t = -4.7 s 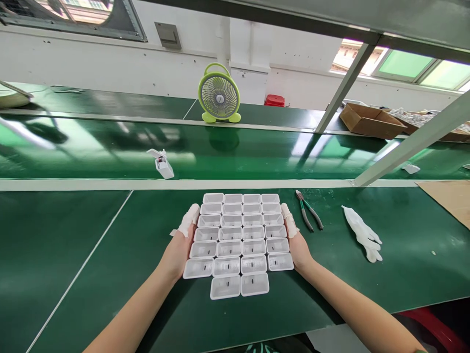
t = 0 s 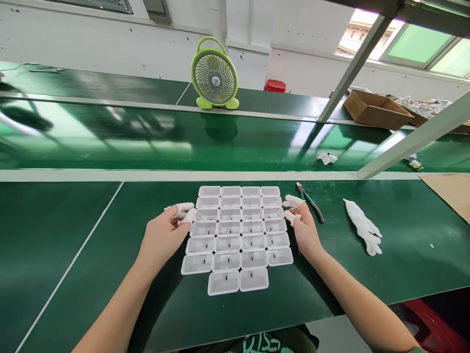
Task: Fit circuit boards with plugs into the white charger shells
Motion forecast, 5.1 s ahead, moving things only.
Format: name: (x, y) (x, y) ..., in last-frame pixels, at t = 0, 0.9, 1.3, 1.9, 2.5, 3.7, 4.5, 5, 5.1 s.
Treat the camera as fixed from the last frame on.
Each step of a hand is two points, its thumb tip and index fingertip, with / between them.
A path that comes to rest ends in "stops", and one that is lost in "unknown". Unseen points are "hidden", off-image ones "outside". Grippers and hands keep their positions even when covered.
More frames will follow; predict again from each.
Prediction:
left hand: (186, 223)/(192, 211) (186, 224)/(192, 211) (188, 221)/(190, 208) (191, 220)/(193, 212) (190, 222)/(193, 217) (193, 223)/(196, 201) (224, 272)/(247, 250) (222, 276)/(249, 258) (222, 276)/(248, 259)
right hand: (284, 210)/(286, 197) (283, 219)/(284, 208) (258, 282)/(273, 295) (257, 280)/(271, 293) (257, 278)/(271, 291) stops

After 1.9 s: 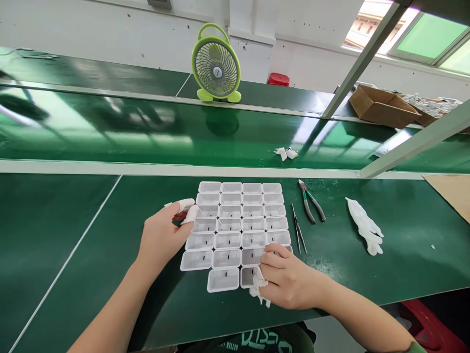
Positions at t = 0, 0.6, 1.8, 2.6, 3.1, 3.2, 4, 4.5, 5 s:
circuit board with white plug: (449, 163) (449, 163) (449, 163) (449, 163) (449, 163) (449, 163) (305, 159) (280, 160) (258, 163)
left hand: (191, 216)/(193, 208) (190, 218)/(192, 213) (193, 219)/(196, 196) (224, 269)/(247, 247) (222, 273)/(249, 256) (222, 272)/(249, 257) (187, 226)/(178, 208) (174, 278)/(181, 267) (191, 275)/(192, 263)
right hand: (258, 278)/(271, 291) (257, 276)/(271, 289) (258, 273)/(272, 287) (257, 278)/(270, 287) (257, 276)/(269, 287) (257, 277)/(270, 287) (299, 177)/(305, 162) (286, 165)/(289, 156) (260, 163)/(263, 158)

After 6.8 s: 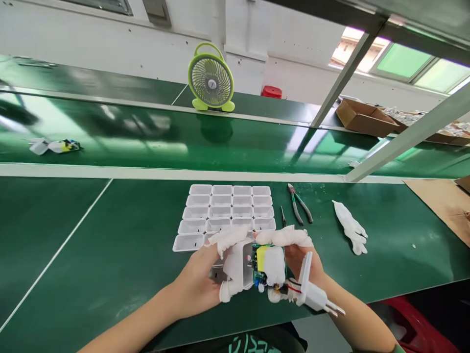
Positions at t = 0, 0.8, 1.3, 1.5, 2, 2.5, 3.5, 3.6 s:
white charger shell: (236, 265) (234, 263) (234, 264) (235, 263) (234, 264) (235, 267) (314, 309) (313, 303)
circuit board with white plug: hidden (261, 263) (261, 262) (260, 261) (259, 262) (254, 264) (323, 302) (326, 303)
left hand: (243, 272)/(246, 228) (243, 274)/(244, 228) (237, 268)/(245, 230) (237, 267)/(246, 230) (241, 274)/(244, 232) (241, 275)/(246, 232) (305, 308)/(313, 315) (301, 309)/(306, 315)

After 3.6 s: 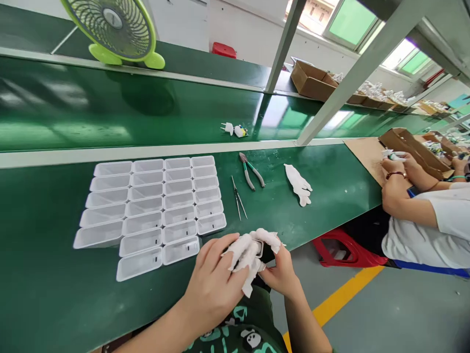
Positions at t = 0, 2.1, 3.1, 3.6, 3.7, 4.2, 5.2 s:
white charger shell: (257, 253) (264, 226) (259, 230) (237, 260) (232, 256) (215, 262) (219, 125)
circuit board with white plug: (261, 249) (261, 215) (259, 216) (233, 219) (223, 222) (218, 215) (216, 110)
left hand: (243, 260)/(249, 264) (211, 296)/(224, 272) (218, 301)/(230, 283) (225, 295)/(225, 258) (219, 293)/(221, 257) (210, 295)/(214, 260) (73, 195)/(83, 174)
right hand: (256, 257)/(255, 235) (271, 239)/(275, 221) (265, 248)/(277, 227) (261, 258)/(239, 241) (252, 254)/(228, 242) (240, 256)/(235, 239) (229, 131)/(237, 115)

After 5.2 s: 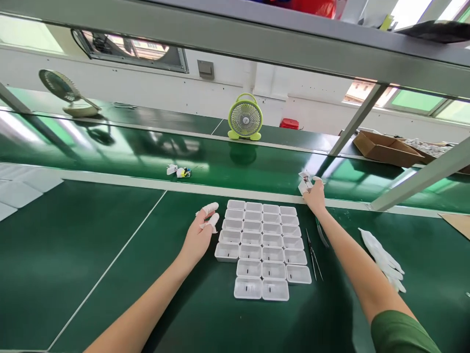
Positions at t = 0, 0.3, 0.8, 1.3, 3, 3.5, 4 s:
white charger shell: (248, 288) (248, 288) (247, 290) (219, 272) (225, 266) stops
left hand: (215, 220)/(218, 206) (233, 243)/(235, 219) (237, 285)/(223, 311) (200, 273)/(189, 291) (225, 216)/(225, 218) (225, 218)/(223, 213) (234, 244)/(227, 209)
right hand: (303, 189)/(311, 177) (319, 202)/(328, 187) (321, 232)/(328, 217) (322, 232)/(330, 215) unknown

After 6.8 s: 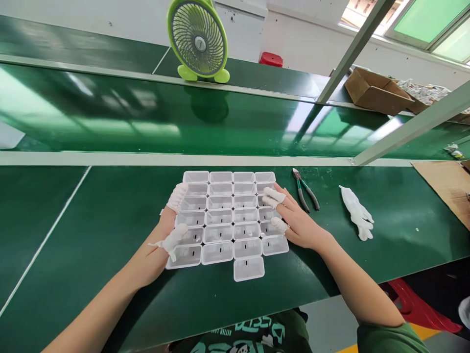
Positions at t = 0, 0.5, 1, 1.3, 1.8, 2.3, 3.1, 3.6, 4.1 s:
white charger shell: (249, 268) (249, 268) (249, 268) (249, 268) (249, 268) (246, 268) (243, 272) (240, 275) (239, 269)

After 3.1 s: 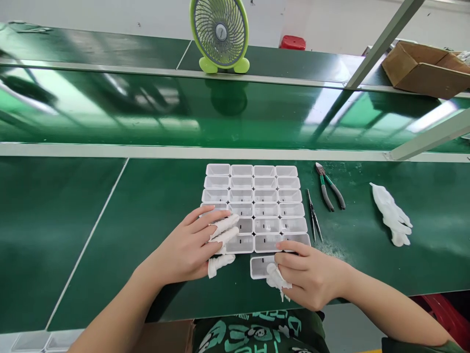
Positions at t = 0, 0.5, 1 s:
left hand: (221, 245)/(212, 256) (228, 250)/(226, 246) (209, 234)/(221, 211)

